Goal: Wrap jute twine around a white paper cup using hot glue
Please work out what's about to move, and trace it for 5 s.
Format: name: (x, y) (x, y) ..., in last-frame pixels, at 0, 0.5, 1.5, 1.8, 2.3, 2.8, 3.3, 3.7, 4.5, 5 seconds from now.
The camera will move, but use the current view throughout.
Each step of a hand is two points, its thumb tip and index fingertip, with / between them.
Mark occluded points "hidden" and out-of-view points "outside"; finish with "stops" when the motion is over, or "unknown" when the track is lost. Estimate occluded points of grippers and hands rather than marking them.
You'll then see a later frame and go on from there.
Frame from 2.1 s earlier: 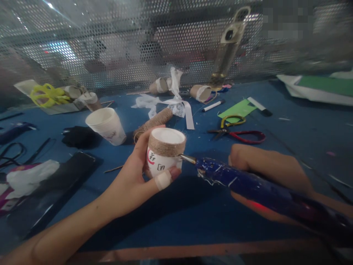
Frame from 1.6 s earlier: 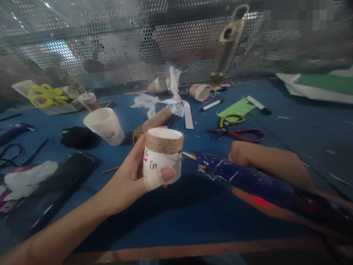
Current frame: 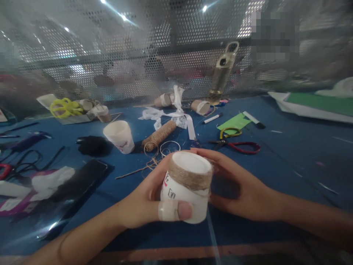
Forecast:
white paper cup with twine band: (186, 186) (173, 164) (178, 164) (177, 164) (180, 167) (181, 169) (182, 171) (182, 171) (177, 162) (171, 157)
loose jute twine strand: (199, 193) (185, 162) (197, 167) (197, 165) (198, 165) (199, 166) (200, 166) (200, 165) (196, 160) (190, 166)
left hand: (191, 219)/(196, 156) (180, 175)/(178, 142) (192, 180)/(177, 144) (196, 178)/(177, 144) (191, 182)/(181, 149) (193, 184)/(184, 150) (195, 185)/(186, 150) (197, 176)/(183, 144) (184, 162)/(183, 150) (171, 154)/(186, 151)
right hand: (202, 195)/(193, 150) (201, 159)/(196, 155) (199, 169)/(204, 171) (199, 165)/(202, 170) (198, 164)/(203, 170) (198, 165)/(204, 170) (196, 167)/(203, 171) (198, 163)/(202, 170) (198, 168)/(202, 170) (198, 175)/(198, 184)

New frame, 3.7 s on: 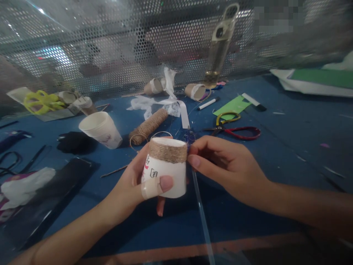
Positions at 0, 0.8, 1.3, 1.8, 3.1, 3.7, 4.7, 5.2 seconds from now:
white paper cup with twine band: (165, 167) (157, 157) (142, 153) (135, 167) (152, 152) (162, 158) stops
blue hot glue gun: (190, 140) (190, 140) (190, 140) (190, 140) (242, 117) (254, 157) (258, 169) (257, 170)
loose jute twine strand: (187, 159) (181, 152) (174, 161) (159, 172) (177, 167) (186, 174) stops
left hand: (179, 175)/(170, 134) (163, 158)/(166, 142) (137, 150)/(166, 143) (110, 169)/(162, 153) (148, 147)/(161, 142) (156, 155)/(169, 141) (160, 161)/(165, 138) (163, 160)/(163, 135)
right hand: (183, 156)/(189, 164) (184, 162)/(189, 165) (183, 172)/(184, 183) (179, 177)/(178, 180) (216, 129)/(220, 146) (217, 165)/(229, 169) (225, 168)/(243, 175) (224, 170)/(245, 174)

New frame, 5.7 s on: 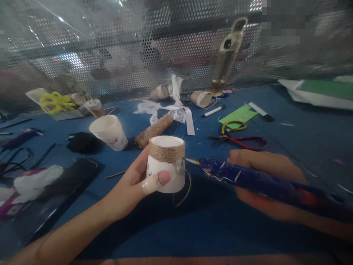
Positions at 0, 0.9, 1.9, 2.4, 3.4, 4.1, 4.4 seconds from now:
white paper cup with twine band: (166, 163) (167, 163) (165, 162) (169, 162) (180, 174) (187, 182) (188, 183)
blue hot glue gun: (265, 183) (263, 181) (212, 156) (202, 153) stops
loose jute twine strand: (190, 185) (187, 188) (186, 189) (194, 193) (207, 176) (212, 177) (211, 178)
left hand: (162, 168)/(172, 142) (161, 166)/(170, 142) (161, 165)/(168, 139) (174, 174)/(169, 143) (185, 190)/(177, 148) (188, 194)/(185, 150) (187, 196)/(187, 151)
right hand: (229, 179)/(251, 185) (230, 177)/(248, 184) (211, 163)/(216, 153) (219, 216)/(228, 193) (209, 173)/(221, 181) (208, 174)/(220, 183) (209, 174)/(215, 182)

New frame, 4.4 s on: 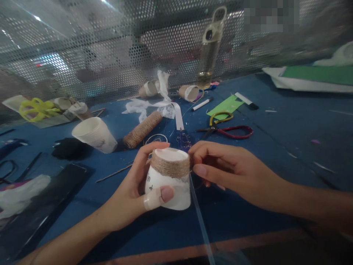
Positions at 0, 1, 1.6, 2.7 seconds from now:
white paper cup with twine band: (169, 178) (170, 179) (169, 180) (140, 177)
loose jute twine strand: (191, 171) (192, 168) (187, 177) (162, 182)
left hand: (168, 191)/(166, 147) (171, 190)/(169, 145) (178, 199)/(169, 146) (128, 206)/(147, 130)
right hand: (189, 167)/(196, 173) (190, 166)/(196, 172) (184, 177)/(194, 180) (196, 163)/(195, 171)

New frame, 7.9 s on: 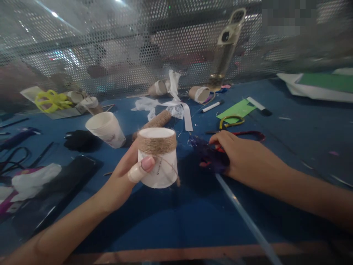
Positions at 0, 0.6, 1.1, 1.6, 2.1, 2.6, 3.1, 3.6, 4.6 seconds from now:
white paper cup with twine band: (161, 160) (163, 159) (173, 165) (176, 171) (180, 174) (182, 176) (182, 178) (183, 180) (184, 180)
blue hot glue gun: (211, 155) (199, 149) stops
loose jute twine strand: (180, 177) (187, 178) (199, 173) (201, 174) (203, 174) (205, 174) (205, 174) (204, 177) (204, 179)
right hand: (211, 159)/(211, 148) (210, 175)/(214, 173) (205, 175)/(206, 170) (200, 182)/(212, 182) (201, 182)/(211, 181) (200, 181)/(215, 184) (199, 176)/(212, 182) (203, 176)/(213, 184) (205, 175)/(214, 185)

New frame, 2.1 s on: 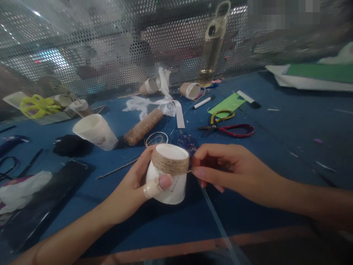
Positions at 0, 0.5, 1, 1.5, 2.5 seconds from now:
white paper cup with twine band: (168, 173) (170, 175) (170, 176) (172, 178) (172, 179)
left hand: (166, 174)/(171, 152) (166, 175)/(173, 152) (164, 174)/(174, 152) (179, 195)/(180, 161) (175, 193)/(179, 156)
right hand: (186, 179)/(198, 177) (185, 178)/(201, 180) (184, 174)/(199, 178) (189, 173)/(199, 180) (191, 171)/(200, 181)

